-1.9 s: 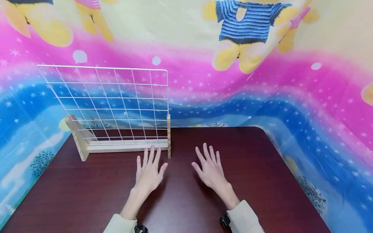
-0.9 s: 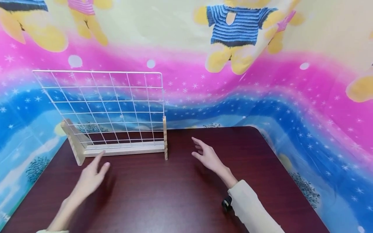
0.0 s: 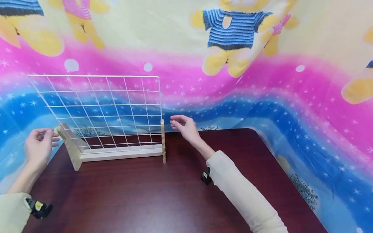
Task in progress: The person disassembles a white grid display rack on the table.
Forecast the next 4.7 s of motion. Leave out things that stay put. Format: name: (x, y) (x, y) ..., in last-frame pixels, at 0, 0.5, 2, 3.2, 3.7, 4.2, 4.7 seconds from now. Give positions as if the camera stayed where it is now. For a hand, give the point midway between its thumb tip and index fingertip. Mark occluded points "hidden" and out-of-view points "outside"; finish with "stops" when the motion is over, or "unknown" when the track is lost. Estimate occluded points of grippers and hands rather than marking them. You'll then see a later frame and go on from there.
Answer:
white wire grid panel: (109, 118) (109, 118) (110, 118) (108, 114) (108, 112) (108, 112) (107, 109)
left hand: (52, 131) (54, 115) (58, 115) (56, 113) (54, 110) stops
right hand: (172, 120) (164, 115) (161, 112) (160, 108) (160, 106) (159, 105) (158, 103)

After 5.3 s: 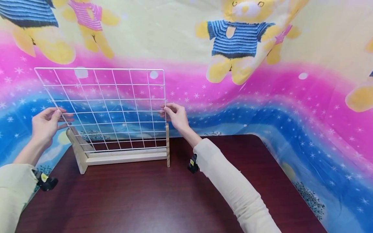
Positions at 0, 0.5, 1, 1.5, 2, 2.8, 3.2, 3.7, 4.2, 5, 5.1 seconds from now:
white wire grid panel: (115, 111) (114, 109) (114, 108) (113, 105) (112, 103) (110, 98) (110, 95) (107, 90) (105, 88) (106, 83) (105, 82)
left hand: (63, 110) (62, 108) (63, 106) (61, 102) (61, 100) (59, 94) (58, 91) (53, 85) (49, 82) (47, 77) (46, 76)
right hand: (164, 107) (164, 104) (164, 103) (164, 100) (163, 98) (163, 93) (163, 90) (162, 84) (161, 81) (161, 77) (160, 76)

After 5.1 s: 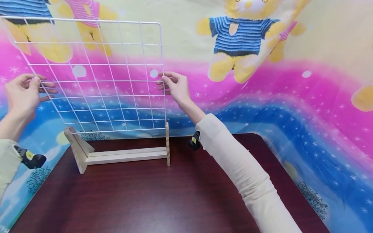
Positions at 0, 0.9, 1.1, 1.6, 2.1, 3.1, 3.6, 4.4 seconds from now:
white wire grid panel: (103, 82) (102, 77) (102, 78) (102, 74) (107, 77) (117, 90) (124, 96) (136, 105)
left hand: (42, 75) (37, 70) (34, 69) (33, 65) (42, 70) (60, 84) (70, 91) (85, 99)
right hand: (161, 75) (161, 69) (161, 69) (164, 66) (168, 70) (176, 83) (180, 89) (188, 97)

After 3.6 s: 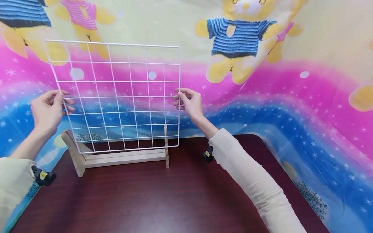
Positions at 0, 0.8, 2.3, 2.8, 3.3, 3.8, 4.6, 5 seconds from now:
white wire grid panel: (122, 98) (134, 106) (153, 126) (158, 130) (164, 134) (167, 136) (178, 139) (185, 140)
left hand: (68, 92) (83, 101) (107, 115) (112, 119) (119, 124) (123, 125) (134, 130) (141, 131)
right hand: (179, 90) (187, 98) (202, 113) (206, 116) (211, 119) (214, 121) (224, 124) (230, 124)

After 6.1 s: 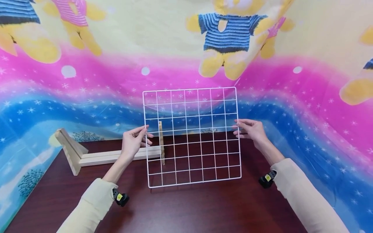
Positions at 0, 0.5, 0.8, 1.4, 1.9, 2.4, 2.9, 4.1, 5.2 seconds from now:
white wire grid panel: (193, 136) (199, 136) (202, 137) (208, 139) (213, 141) (216, 145) (218, 152) (217, 163) (215, 158)
left hand: (150, 126) (154, 125) (157, 126) (164, 129) (170, 134) (174, 138) (176, 144) (178, 156) (178, 154)
right hand: (238, 121) (243, 122) (247, 121) (252, 126) (255, 127) (256, 132) (255, 137) (250, 149) (247, 147)

